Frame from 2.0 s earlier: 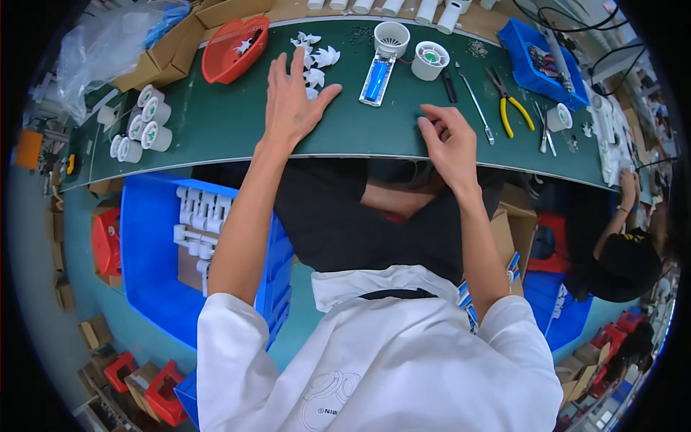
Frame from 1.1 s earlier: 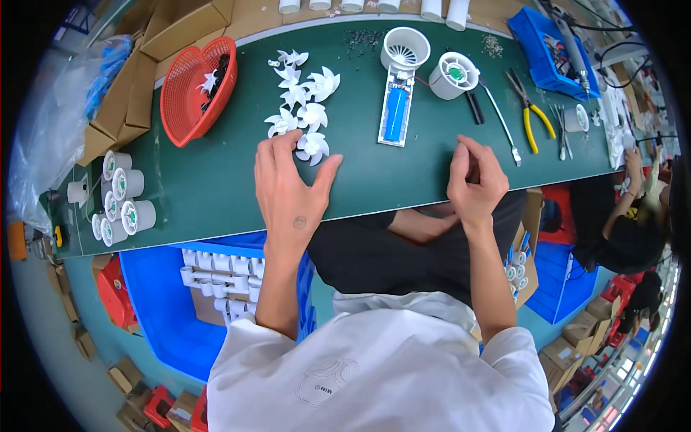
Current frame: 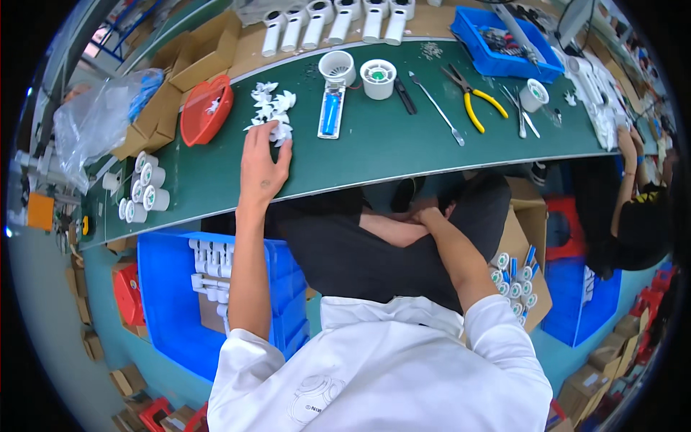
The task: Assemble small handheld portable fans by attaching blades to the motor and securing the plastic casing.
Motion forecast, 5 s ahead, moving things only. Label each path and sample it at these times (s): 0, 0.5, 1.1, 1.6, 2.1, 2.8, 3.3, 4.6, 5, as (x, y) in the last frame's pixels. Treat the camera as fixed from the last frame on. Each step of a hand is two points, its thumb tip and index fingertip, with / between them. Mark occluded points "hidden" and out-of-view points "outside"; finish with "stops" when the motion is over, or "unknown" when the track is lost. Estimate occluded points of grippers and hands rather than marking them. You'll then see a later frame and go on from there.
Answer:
white plastic fan blade: (281, 133) (335, 52) (360, 39) (304, 23) (301, 27) (357, 53) (355, 50) (390, 170) (393, 202)
black utility knife: (405, 96) (405, 96) (405, 96) (405, 96) (405, 96) (405, 96) (405, 96) (434, 111) (440, 196)
left hand: (286, 141)/(276, 122) (344, 69)/(337, 45) (371, 54)/(361, 27) (315, 37)/(295, 22) (311, 40)/(292, 28) (377, 88)/(354, 55) (374, 89)/(347, 50) (383, 182)/(382, 169) (386, 214)/(387, 196)
right hand: (408, 212)/(413, 208) (390, 220)/(392, 211) (382, 44)/(375, 35) (356, 154)/(355, 145) (334, 48)/(335, 45) (375, 64)/(358, 56) (371, 76)/(364, 61) (428, 142)/(427, 129) (444, 212)/(430, 209)

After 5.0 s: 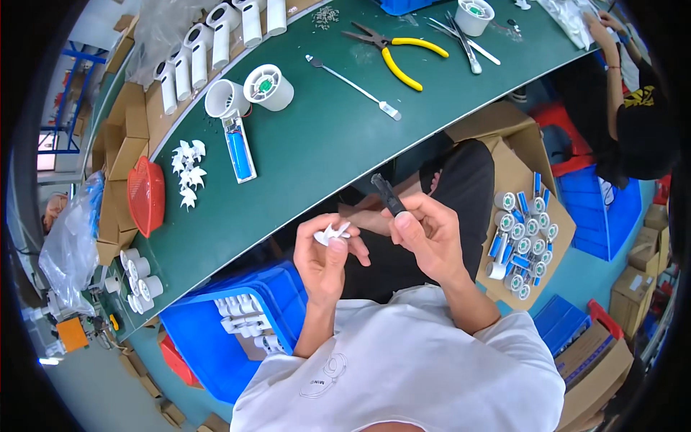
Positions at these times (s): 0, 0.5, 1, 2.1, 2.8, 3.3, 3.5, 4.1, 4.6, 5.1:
white plastic fan blade: (333, 233) (326, 227) (321, 243) (305, 224) (320, 226) (323, 226) (325, 228) stops
black utility knife: (390, 198) (373, 201) (386, 199) (362, 221) (349, 240) (347, 241) (348, 243) (348, 243) (351, 244) (381, 202)
left hand: (336, 241)/(334, 214) (330, 244)/(318, 202) (331, 259)/(287, 217) (299, 237)/(306, 210) (308, 239)/(326, 214) (312, 243)/(329, 215) (315, 244)/(329, 223) (319, 247)/(330, 230) (321, 248)/(327, 228) (323, 246)/(326, 217)
right hand: (400, 216)/(386, 214) (375, 215)/(367, 222) (338, 236)/(336, 231) (359, 230)/(343, 194) (346, 246)/(335, 219) (345, 247)/(334, 219) (344, 249)/(336, 221) (340, 247)/(334, 224) (345, 247)/(331, 228) (374, 199)/(355, 196)

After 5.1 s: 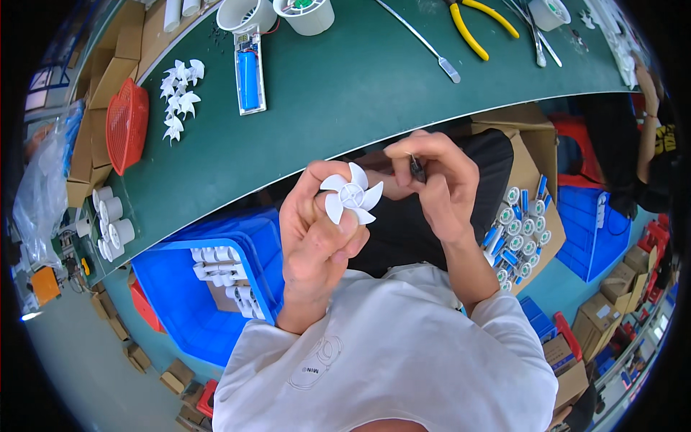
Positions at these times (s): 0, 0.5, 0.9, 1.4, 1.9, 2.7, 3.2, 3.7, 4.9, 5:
white plastic fan blade: (351, 194) (347, 187) (346, 190) (350, 195) (355, 200) (360, 208) (348, 202) (355, 190) (356, 197) (356, 198)
black utility knife: (418, 170) (418, 197) (381, 208) (375, 217) (375, 222) (383, 228) (421, 181) (432, 195) (380, 218) (380, 220)
left hand: (345, 211)/(351, 174) (358, 201)/(337, 151) (347, 211)/(352, 157) (343, 220)/(361, 164) (349, 219)/(368, 167) (356, 231)/(373, 186) (345, 222)/(360, 169) (373, 215)/(351, 149) (352, 220)/(372, 167) (351, 222)/(370, 170)
right hand: (417, 165)/(395, 156) (383, 193)/(380, 193) (386, 210)/(374, 180) (377, 221)/(366, 189) (373, 225)/(368, 195) (375, 229)/(368, 204) (418, 181)/(394, 168) (390, 193)/(392, 196) (373, 219)/(368, 192) (372, 221)/(367, 194)

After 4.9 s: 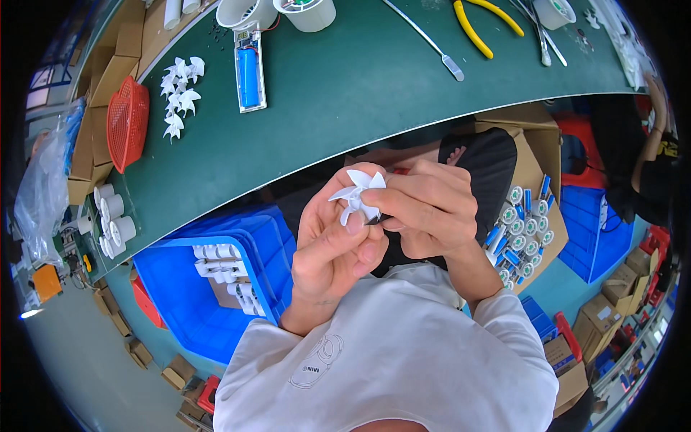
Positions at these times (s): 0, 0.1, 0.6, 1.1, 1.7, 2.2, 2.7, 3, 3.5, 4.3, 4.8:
white plastic fan blade: (358, 197) (358, 197) (356, 203) (356, 200) (345, 182) (354, 186) (358, 192) (355, 191) (353, 189) (357, 194) (357, 196)
black utility knife: (382, 218) (382, 220) (384, 224) (429, 189) (386, 204) (377, 212) (378, 216) (390, 204) (375, 217) (379, 221) (382, 223)
left hand: (354, 220)/(374, 166) (352, 222)/(373, 168) (354, 228)/(379, 181) (351, 224)/(368, 168) (344, 202)/(338, 145) (345, 208)/(359, 153) (348, 215)/(367, 160) (348, 215)/(362, 160) (344, 211)/(358, 155) (347, 218)/(366, 161) (351, 220)/(367, 163)
right hand: (375, 219)/(370, 192) (374, 220)/(369, 194) (377, 222)/(368, 201) (384, 194)/(386, 187) (401, 198)/(378, 172) (373, 218)/(368, 185) (368, 219)/(366, 190) (382, 221)/(367, 194) (371, 224)/(365, 187) (368, 224)/(365, 194) (371, 220)/(366, 196)

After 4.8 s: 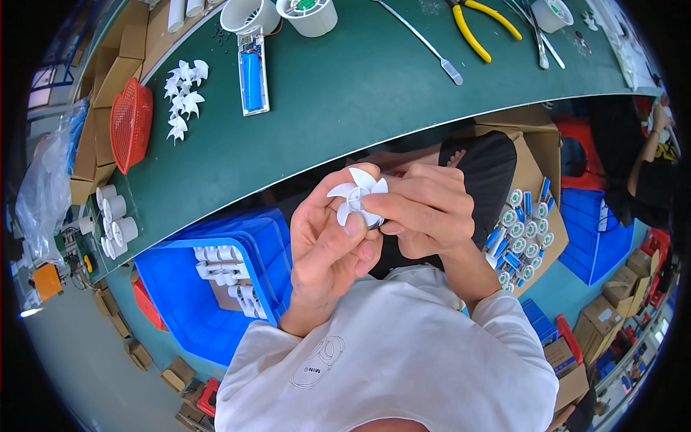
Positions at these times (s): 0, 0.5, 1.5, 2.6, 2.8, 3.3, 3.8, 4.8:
white plastic fan blade: (358, 198) (358, 206) (349, 177) (352, 186) (353, 188) (352, 190) (348, 190) (303, 158)
black utility knife: (382, 224) (419, 180) (371, 200) (375, 207) (377, 208) (405, 170) (423, 215) (494, 147)
left hand: (353, 220)/(368, 165) (348, 229)/(364, 168) (329, 197)/(348, 154) (341, 205)/(357, 164) (340, 208)/(358, 168) (343, 205)/(352, 160) (342, 205)/(339, 160) (285, 178)/(301, 139)
right hand: (372, 221)/(367, 198) (397, 203)/(390, 178) (374, 201)/(362, 171) (372, 209)/(361, 184) (369, 212)/(362, 186) (400, 180)/(379, 159) (380, 204)/(379, 194) (490, 148)/(495, 133)

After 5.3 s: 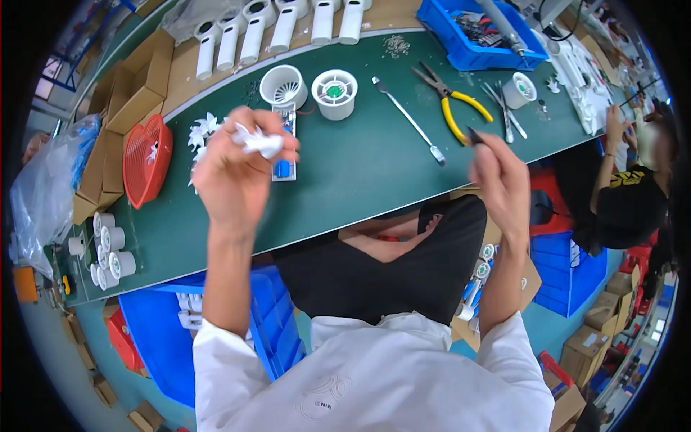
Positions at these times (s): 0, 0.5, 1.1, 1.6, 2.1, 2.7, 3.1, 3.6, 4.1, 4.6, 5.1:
white plastic fan blade: (257, 141) (234, 87) (269, 79) (269, 106) (279, 204) stops
black utility knife: (475, 138) (436, 47) (455, 80) stops
white cylindrical motor housing: (335, 94) (335, 94) (344, 110) (330, 127) (340, 132) (339, 143) (341, 150) (346, 155) stops
metal pry spatula: (409, 120) (409, 120) (409, 120) (409, 120) (409, 120) (394, 135) (400, 142) (427, 143) (416, 141) (414, 159) (407, 170)
left hand: (237, 147)/(249, 137) (225, 90)/(233, 84) (267, 81)/(271, 87) (252, 105)/(262, 91) (263, 200)/(263, 188) (363, 153)/(303, 118) (361, 165)/(318, 127) (361, 173)/(327, 131) stops
right hand: (480, 152)/(469, 134) (445, 76)/(439, 46) (332, 96)/(339, 102) (317, 97)/(323, 132) (332, 150)/(324, 107) (419, 124)/(413, 109) (418, 154)/(409, 132) (413, 145)/(422, 135) (405, 149)/(411, 134) (391, 160)/(385, 159) (380, 160)/(377, 166)

